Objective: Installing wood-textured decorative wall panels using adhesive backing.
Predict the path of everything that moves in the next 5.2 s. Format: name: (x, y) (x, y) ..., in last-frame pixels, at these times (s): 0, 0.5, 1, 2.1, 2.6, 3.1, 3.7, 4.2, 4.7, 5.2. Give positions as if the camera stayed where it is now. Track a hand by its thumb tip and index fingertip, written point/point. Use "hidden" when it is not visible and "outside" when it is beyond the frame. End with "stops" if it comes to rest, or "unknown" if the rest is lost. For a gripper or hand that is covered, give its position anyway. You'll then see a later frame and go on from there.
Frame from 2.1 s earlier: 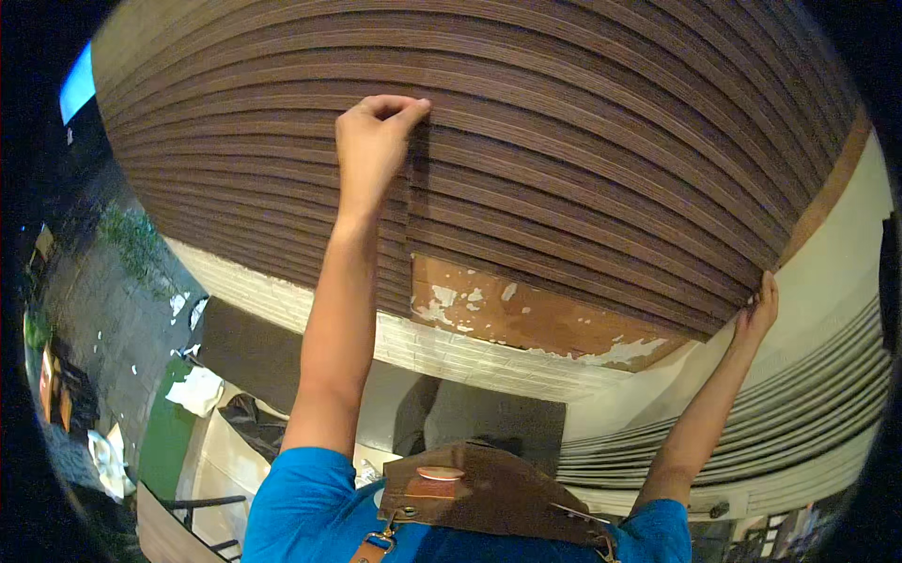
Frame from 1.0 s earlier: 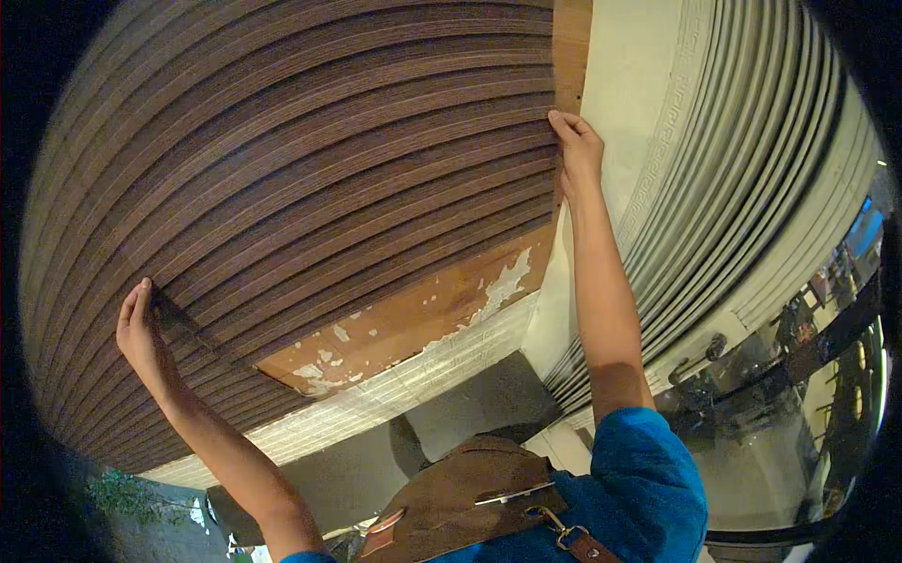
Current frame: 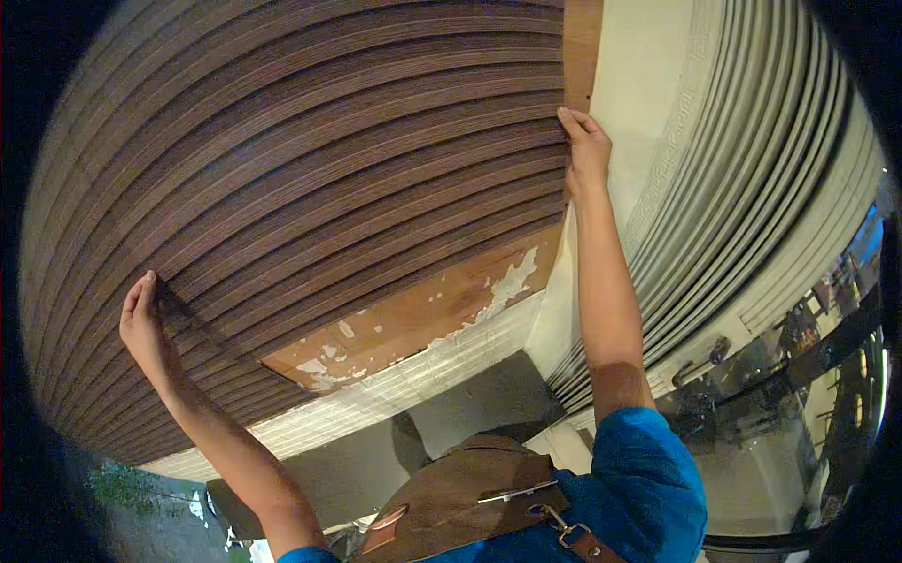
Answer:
dark brown slatted wall panel: (372, 234) (355, 237) (351, 227) (244, 257) (226, 258) (236, 271) (239, 276) (241, 286) (239, 304) (262, 276)
left hand: (145, 276)/(146, 273) (152, 272)/(151, 271) (156, 269)/(156, 271) (159, 266)/(160, 271) (160, 267)/(156, 276) (165, 273)/(161, 286) (176, 287)/(169, 300) (204, 315)/(168, 305) (244, 341)/(184, 338) (254, 345)/(191, 339)
right hand: (563, 111)/(561, 111) (563, 108)/(564, 111) (551, 102)/(564, 113) (191, 262)/(154, 214) (178, 270)/(133, 230) (184, 265)/(142, 244) (191, 279)/(146, 253) (203, 302)/(165, 265) (194, 309)/(152, 269) (265, 340)/(229, 312)

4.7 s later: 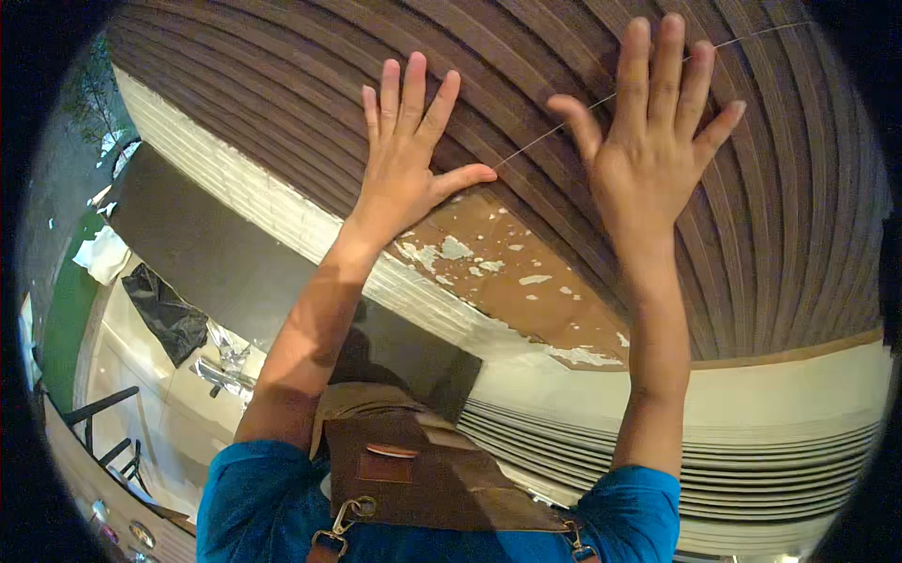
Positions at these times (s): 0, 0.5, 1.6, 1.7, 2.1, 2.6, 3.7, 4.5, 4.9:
dark brown slatted wall panel: (641, 232) (657, 236) (658, 246) stops
right hand: (560, 101)/(635, 30) (507, 205)/(541, 146) (600, 172)/(620, 118) (623, 160)/(644, 104) (681, 116)/(708, 75) (681, 106)/(731, 59) (675, 113)/(664, 75) (581, 164)/(582, 119) (544, 191)/(543, 145)

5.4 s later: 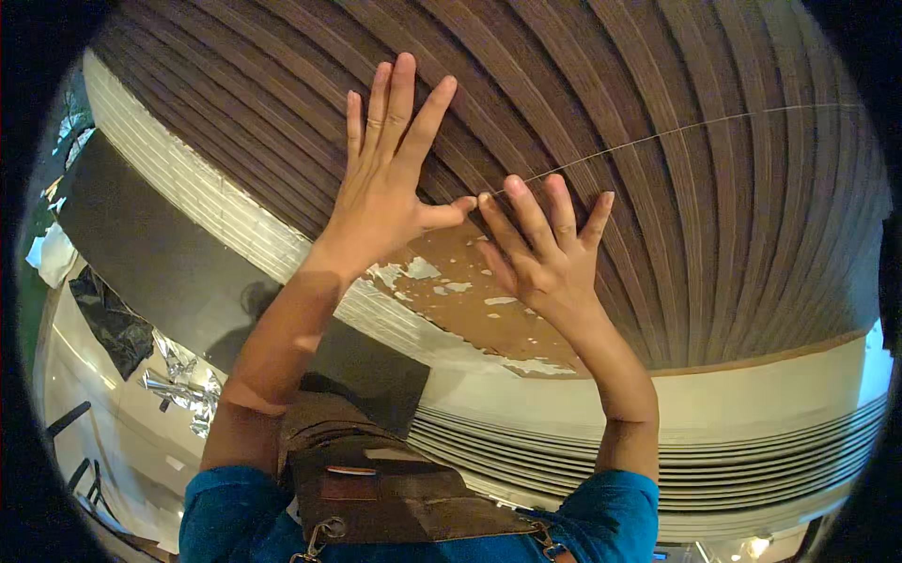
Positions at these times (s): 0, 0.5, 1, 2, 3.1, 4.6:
left hand: (464, 200)/(453, 80) (455, 201)/(443, 74) (495, 129)/(544, 47) (647, 223)/(701, 196) unknown
right hand: (487, 245)/(493, 197) (593, 193)/(640, 116) (489, 210)/(538, 127) (652, 268)/(717, 267) (649, 385)/(675, 381) (722, 362)/(753, 370)

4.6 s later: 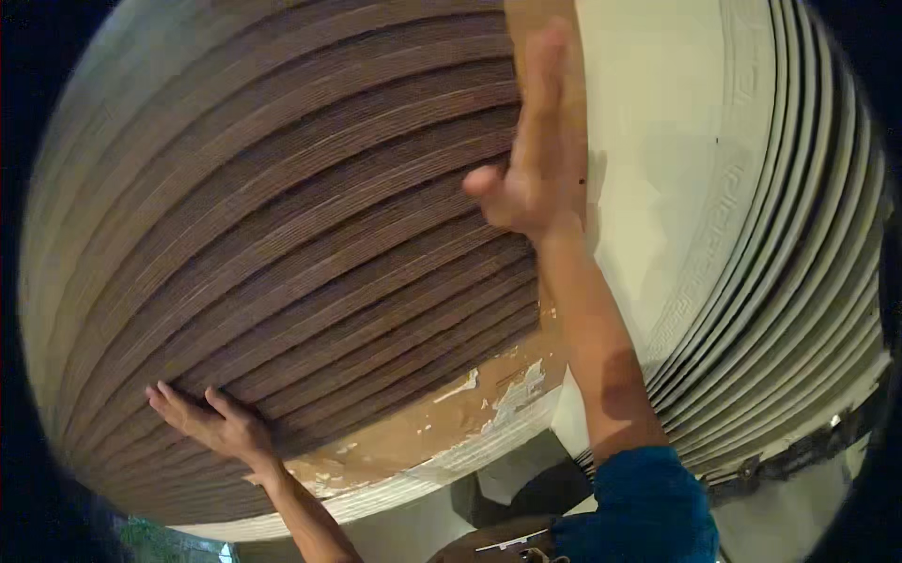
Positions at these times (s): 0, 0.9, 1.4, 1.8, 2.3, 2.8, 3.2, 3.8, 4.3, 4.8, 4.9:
left hand: (206, 387)/(157, 381) (206, 386)/(159, 380) (193, 379)/(136, 373) (217, 336)/(152, 335) (337, 433)/(281, 396) (521, 367)/(475, 283) (374, 458)/(297, 412) outside/(172, 523) (186, 491)/(168, 428) (245, 490)/(242, 464) (247, 489)/(244, 468)
right hand: (451, 192)/(536, 33) (452, 152)/outside (244, 396)/(202, 310) (416, 218)/(499, 141) (474, 360)/(512, 271) (543, 311)/(567, 261) (534, 312)/(549, 243) (235, 503)/(181, 463) (238, 507)/(242, 473) (98, 435)/(144, 430) (110, 438)/(149, 429)

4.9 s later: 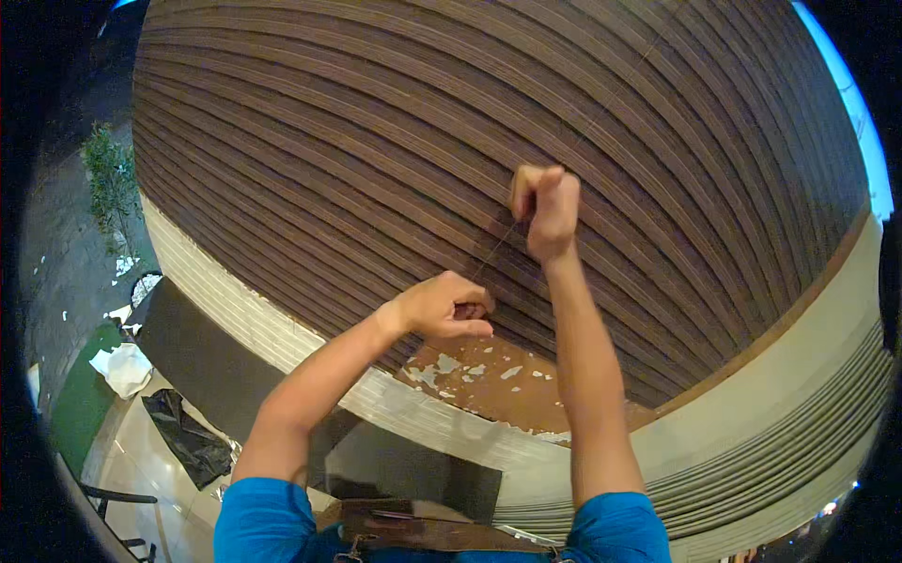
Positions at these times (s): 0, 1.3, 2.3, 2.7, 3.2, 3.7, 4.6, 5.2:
left hand: (488, 335)/(485, 315) (515, 222)/(473, 235) (482, 269)/(451, 283) (470, 288)/(439, 292) (457, 304)/(431, 304) (459, 303)/(430, 304) (431, 327)/(404, 330) outside
right hand: (546, 173)/(523, 211) (540, 203)/(559, 213) (494, 266)/(510, 271) (479, 285)/(492, 288) (470, 303)/(481, 307) (492, 265)/(512, 262) (541, 369)/(552, 376) (469, 540)/(476, 536)

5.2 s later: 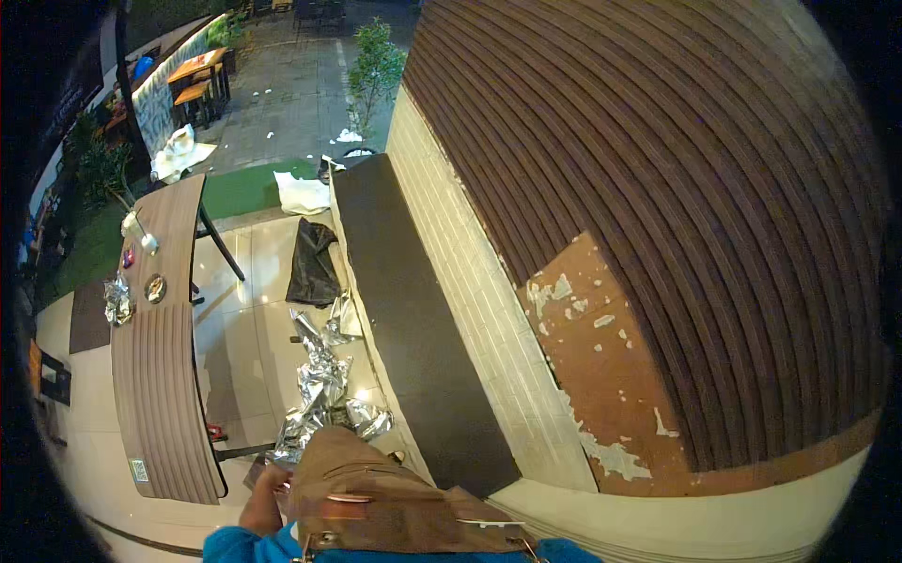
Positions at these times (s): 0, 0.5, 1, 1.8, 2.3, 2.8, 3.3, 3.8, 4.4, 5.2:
dark brown slatted wall panel: (162, 408) (162, 408) (162, 408) (162, 397) (166, 402) (136, 384) (79, 355) (102, 387) (74, 457) hidden
left hand: (296, 472)/(291, 479) (245, 441)/(246, 439) (185, 453)/(183, 449) (209, 463)/(200, 479) (225, 499)/(226, 524) (219, 517)/(217, 525) (151, 507)/(159, 513) (102, 465)/(100, 456) (114, 433)/(89, 441) (131, 474)/(112, 485)
right hand: (442, 490)/(450, 493) (375, 372)/(383, 372) (273, 387)/(281, 385) (184, 315)/(183, 300) (185, 318)/(178, 304) (138, 291)/(131, 287) (108, 244)/(102, 231) (135, 302)/(123, 309) (135, 427)/(104, 429) (123, 461)/(113, 466)

